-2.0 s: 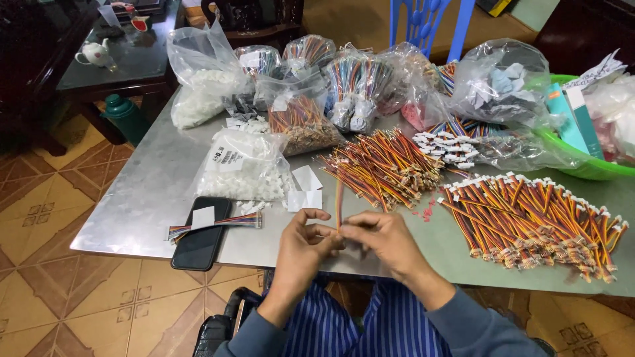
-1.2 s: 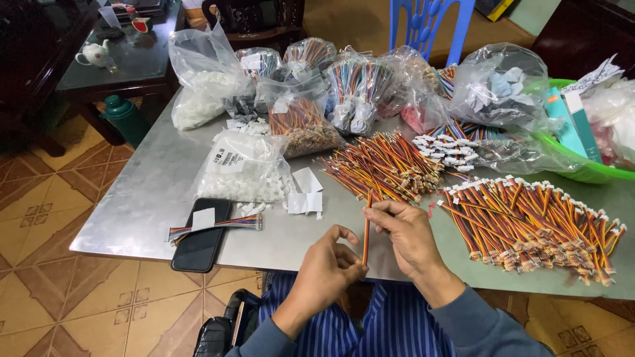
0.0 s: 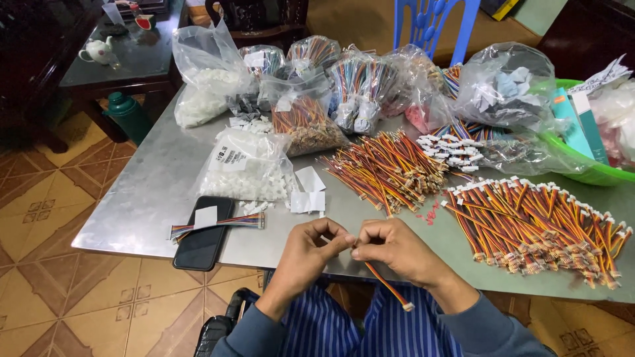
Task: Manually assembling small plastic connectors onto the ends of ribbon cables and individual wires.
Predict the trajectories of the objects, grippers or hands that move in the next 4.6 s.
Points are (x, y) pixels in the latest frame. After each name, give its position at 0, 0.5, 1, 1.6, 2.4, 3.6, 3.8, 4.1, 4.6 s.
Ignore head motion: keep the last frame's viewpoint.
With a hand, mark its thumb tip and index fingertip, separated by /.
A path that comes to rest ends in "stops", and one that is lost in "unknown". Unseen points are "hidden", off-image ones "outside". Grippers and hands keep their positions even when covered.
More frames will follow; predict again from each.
red-orange-yellow ribbon cable: (379, 276) (378, 251) (390, 237) (390, 237) (385, 237) (373, 234) stops
small white plastic connector: hidden hidden hidden hidden (341, 219) (352, 223) stops
white paper slip: (308, 201) (308, 201) (315, 179) stops
left hand: (353, 235)/(349, 244) (354, 235)/(347, 227) (331, 229)/(315, 201) (329, 229)/(319, 217) (349, 225)/(344, 216) (349, 222)/(354, 220) stops
right hand: (351, 252)/(365, 260) (355, 233)/(354, 238) (368, 222)/(367, 221) (369, 224)/(368, 224) (366, 226)/(365, 229) (356, 232)/(355, 233) stops

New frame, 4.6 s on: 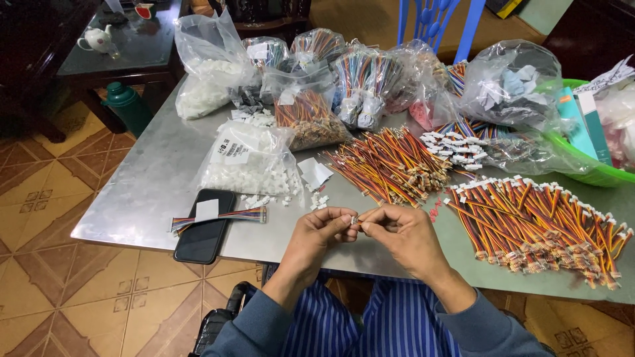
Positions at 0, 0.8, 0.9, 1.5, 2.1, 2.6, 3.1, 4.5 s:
right hand: (362, 226)/(361, 230) (362, 228)/(361, 231) (363, 227)/(362, 230) (366, 230)/(364, 233) (365, 228)/(358, 229) (362, 223)/(355, 226) (357, 224)/(352, 228) (356, 225)/(355, 212)

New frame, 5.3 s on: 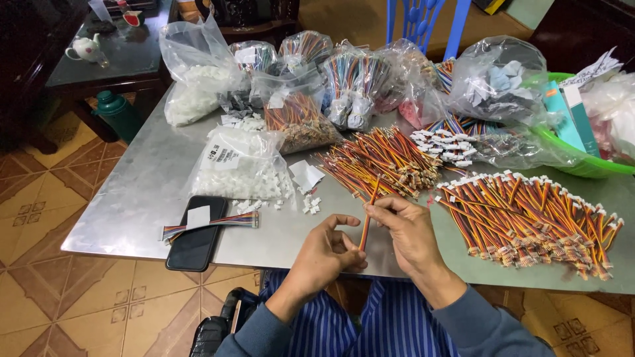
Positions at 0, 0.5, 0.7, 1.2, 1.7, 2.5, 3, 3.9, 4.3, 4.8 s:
red-orange-yellow ribbon cable: (369, 214) (373, 225) (364, 254) (371, 260) (370, 247) (382, 238) (375, 235) (365, 229) stops
small white plastic connector: hidden hidden hidden hidden hidden hidden (335, 215) (346, 221) (349, 225) (350, 228)
left hand: (365, 254)/(359, 227) (370, 265)/(368, 243) (349, 220)/(344, 212) (348, 219)/(346, 224) (353, 221)/(348, 226) (311, 215)/(301, 211) (339, 220)/(336, 214) (345, 219)/(350, 217) (346, 223)/(349, 219) (348, 230)/(351, 222)
right hand: (367, 209)/(368, 210) (373, 207)/(371, 208) (354, 223)/(355, 228) (345, 231)/(344, 234) (351, 234)/(348, 236) (358, 223)/(359, 223) (356, 224)/(356, 226) (355, 226)/(353, 229) (358, 228)/(356, 233) (360, 232)/(359, 236)

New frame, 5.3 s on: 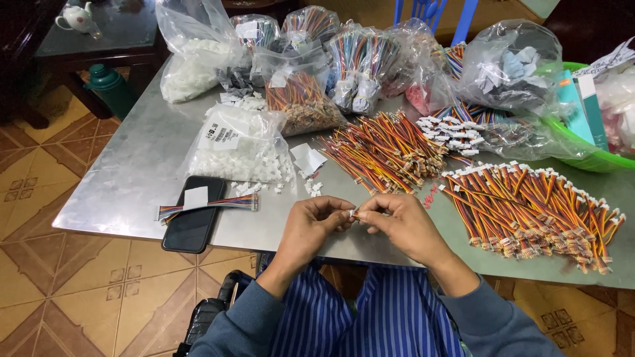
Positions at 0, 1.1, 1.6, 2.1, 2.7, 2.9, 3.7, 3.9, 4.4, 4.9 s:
red-orange-yellow ribbon cable: (365, 219) (360, 214) (360, 215) (462, 211) (456, 211) (456, 211) (456, 211) (456, 211) hidden hidden
red-orange-yellow ribbon cable: hidden hidden hidden hidden (349, 183) (351, 190) (366, 194) (373, 206) (364, 244) (377, 258)
small white plastic connector: (352, 213) (350, 208) (354, 207) (441, 186) (432, 184) (432, 184) (432, 184) (432, 184) hidden hidden
left hand: (348, 215)/(353, 207) (348, 204)/(353, 205) (349, 203)/(355, 209) (345, 202)/(344, 194) (355, 205)/(358, 199) (354, 216)/(349, 203) (363, 237)/(354, 211) (367, 245)/(359, 220) (359, 208)/(353, 202) (360, 220)/(356, 224)
right hand: (363, 218)/(356, 219) (356, 212)/(352, 213) (355, 209)/(348, 214) (452, 178)/(462, 172) (360, 209)/(364, 200) (348, 226)/(352, 214) (360, 204)/(361, 205) (371, 196)/(374, 197) (352, 216)/(357, 220) (350, 236)/(358, 239)

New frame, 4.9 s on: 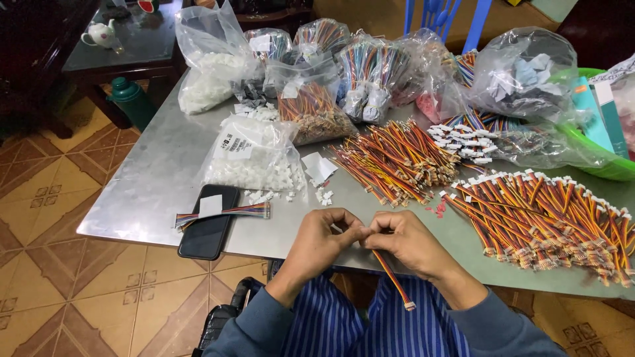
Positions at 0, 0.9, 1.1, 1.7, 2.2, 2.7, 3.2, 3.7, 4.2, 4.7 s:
red-orange-yellow ribbon cable: (387, 268) (392, 232) (391, 232) (388, 228) (382, 226) (383, 227) (380, 228) (376, 227) stops
small white plastic connector: hidden hidden hidden (349, 212) (360, 214) (361, 216) (363, 221) stops
left hand: (369, 230)/(366, 233) (330, 208)/(320, 200) (327, 208)/(323, 202) (354, 216)/(348, 209) (358, 214)/(363, 211) (359, 216)/(363, 212) (361, 219)/(364, 215) (357, 222)/(362, 216) stops
right hand: (360, 245)/(368, 248) (369, 220)/(371, 222) (366, 221)/(368, 223) (372, 222)/(370, 224) (369, 224)/(366, 227) (371, 224)/(368, 228) (374, 226)/(373, 232) (369, 226)/(364, 227) (368, 227)/(366, 228) (364, 232)/(366, 232)

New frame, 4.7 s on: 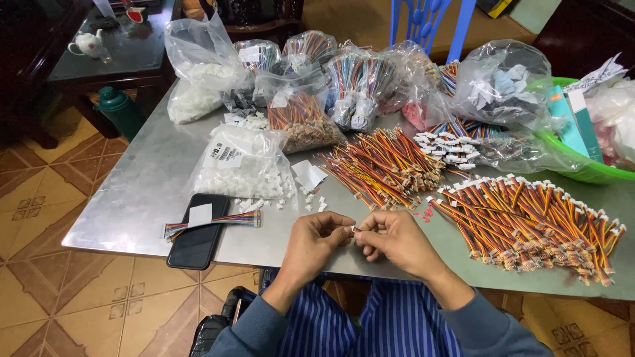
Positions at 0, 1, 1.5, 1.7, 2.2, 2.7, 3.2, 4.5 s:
red-orange-yellow ribbon cable: (361, 232) (360, 234) (453, 226) (452, 223) hidden hidden hidden hidden
red-orange-yellow ribbon cable: hidden hidden hidden hidden (375, 184) (356, 201) (357, 204) (356, 224)
small white plastic connector: (352, 229) (355, 225) (431, 199) (430, 199) hidden hidden hidden hidden
left hand: (348, 229)/(352, 224) (351, 218)/(353, 233) (338, 210)/(342, 208) (346, 218)/(348, 213) (352, 225)/(357, 221) (361, 227)/(366, 217) (370, 236)/(357, 222) (354, 256)/(350, 262)
right hand: (355, 238)/(357, 238) (355, 227)/(353, 235) (432, 197)/(433, 201) (439, 193)/(446, 190) (392, 204)/(399, 202) (365, 223)/(363, 217) (362, 223)/(364, 228) (374, 205)/(366, 194)

